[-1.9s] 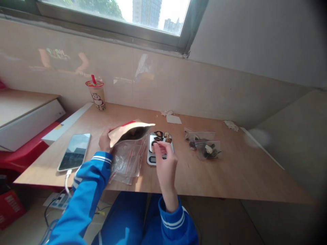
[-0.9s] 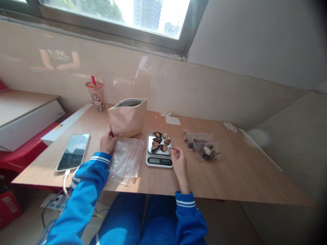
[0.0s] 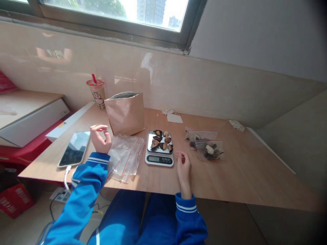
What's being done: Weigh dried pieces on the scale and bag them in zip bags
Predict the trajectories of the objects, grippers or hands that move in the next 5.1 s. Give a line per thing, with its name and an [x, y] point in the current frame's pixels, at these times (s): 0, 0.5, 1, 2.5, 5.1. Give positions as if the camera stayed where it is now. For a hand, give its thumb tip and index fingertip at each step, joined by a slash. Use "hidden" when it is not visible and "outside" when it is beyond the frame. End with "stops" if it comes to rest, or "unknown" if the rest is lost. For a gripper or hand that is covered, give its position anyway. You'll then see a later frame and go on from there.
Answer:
clear zip bag with red seal: [126, 157] [124, 156] [135, 148] [140, 140] hidden
portion of dried brown slices: [161, 141] [161, 141] [161, 141] [161, 139] [141, 135]
left hand: [106, 132]/[106, 127] [129, 158]/[125, 160] [136, 156]/[132, 163] [133, 142]/[136, 148] unknown
right hand: [180, 153]/[177, 154] [181, 154]/[178, 153] [139, 156]/[137, 160] [169, 142]/[166, 141] [135, 132]/[144, 136]

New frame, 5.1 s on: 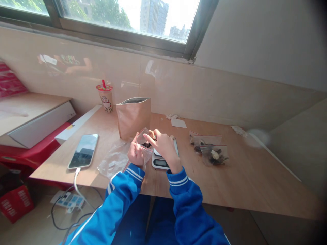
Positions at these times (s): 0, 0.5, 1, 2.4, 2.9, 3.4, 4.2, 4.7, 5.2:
clear zip bag with red seal: hidden hidden [145, 142] [159, 143] [169, 146] [164, 156] [166, 165] stops
portion of dried brown slices: [150, 139] [145, 143] [147, 143] [160, 147] [169, 149] [164, 161] [165, 168] stops
right hand: [145, 135]/[154, 140] [148, 119]/[143, 129] [167, 138]/[163, 136] [173, 140]/[166, 140] [192, 138]/[185, 140] [182, 151]/[174, 150] [187, 158]/[181, 160] [188, 158]/[182, 162] [185, 159]/[179, 162]

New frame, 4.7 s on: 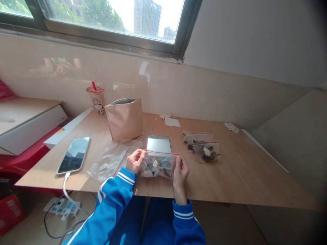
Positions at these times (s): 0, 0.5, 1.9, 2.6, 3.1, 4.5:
clear zip bag with red seal: [158, 165] [157, 164] [157, 166] [158, 166] [152, 167] [150, 168]
portion of dried brown slices: [157, 168] [157, 167] [156, 169] [157, 170] [151, 172] [150, 172]
right hand: [179, 156]/[174, 161] [175, 157]/[171, 161] [171, 159]/[169, 160] [173, 156]/[171, 157] [163, 157]/[163, 157] [159, 157]/[157, 159]

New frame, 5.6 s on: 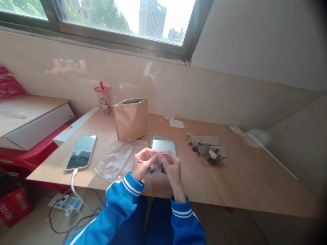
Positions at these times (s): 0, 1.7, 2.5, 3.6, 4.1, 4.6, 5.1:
brown kraft paper pouch: [131, 119] [131, 119] [137, 126] [141, 142] [137, 136] [139, 132] [135, 123]
clear zip bag with red seal: [158, 162] [209, 161] [217, 168] stops
portion of dried brown slices: [157, 167] [209, 167] [217, 173] stops
handful of dried brown slices: hidden hidden hidden hidden hidden [161, 119] [165, 138]
left hand: [160, 155]/[156, 156] [128, 135]/[124, 129] [127, 138]/[124, 133] [124, 136]/[126, 131] [127, 139]/[127, 134] [125, 139]/[127, 134] [125, 138]/[122, 134]
right hand: [160, 154]/[158, 156] [231, 150]/[219, 159] [183, 149]/[181, 140] unknown

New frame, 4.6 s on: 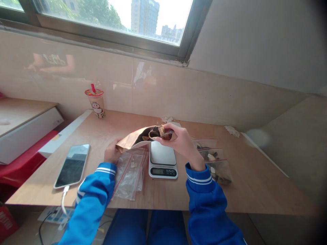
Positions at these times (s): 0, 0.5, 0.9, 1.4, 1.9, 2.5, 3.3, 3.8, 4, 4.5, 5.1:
brown kraft paper pouch: [136, 138] [131, 129] [131, 128] [131, 127] [131, 127] [132, 128] [136, 136] [139, 144] [138, 145] [136, 143] [135, 139]
handful of dried brown slices: [163, 133] [165, 146] [163, 149] [167, 150] [166, 152] stops
left hand: [122, 147]/[123, 141] [121, 145]/[118, 141] [123, 144]/[118, 140] [125, 143]/[117, 138] [125, 143]/[116, 136] [124, 144]/[118, 138] [118, 145]/[119, 139] stops
right hand: [157, 139]/[161, 133] [163, 148]/[164, 145] [161, 151]/[161, 145] [165, 153]/[168, 143] [165, 156]/[172, 144] [173, 144]/[166, 144] [154, 144]/[146, 146] unknown

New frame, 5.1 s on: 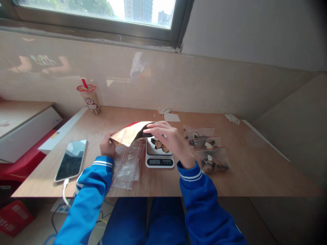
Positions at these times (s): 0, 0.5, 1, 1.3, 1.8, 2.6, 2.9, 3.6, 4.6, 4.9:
brown kraft paper pouch: [130, 133] [130, 132] [126, 124] [125, 124] [123, 122] [121, 119] [120, 119] [115, 117] stops
few dark dried slices: [147, 133] [143, 134] [151, 146] [150, 149] [153, 148] stops
left hand: [117, 139]/[117, 133] [116, 140]/[117, 133] [114, 138]/[112, 134] [114, 139]/[112, 136] [118, 136]/[112, 135] [118, 135]/[111, 134] [118, 135]/[112, 133] [117, 137]/[107, 133] [145, 147]/[150, 146] [159, 149]/[159, 144]
right hand: [153, 133]/[143, 133] [149, 133]/[142, 135] [155, 148]/[153, 145] [155, 150]/[148, 150] [176, 135]/[176, 134] [142, 153]/[139, 147] [145, 149]/[140, 148] [184, 158]/[182, 155] [186, 158]/[185, 154] [186, 158]/[185, 153]

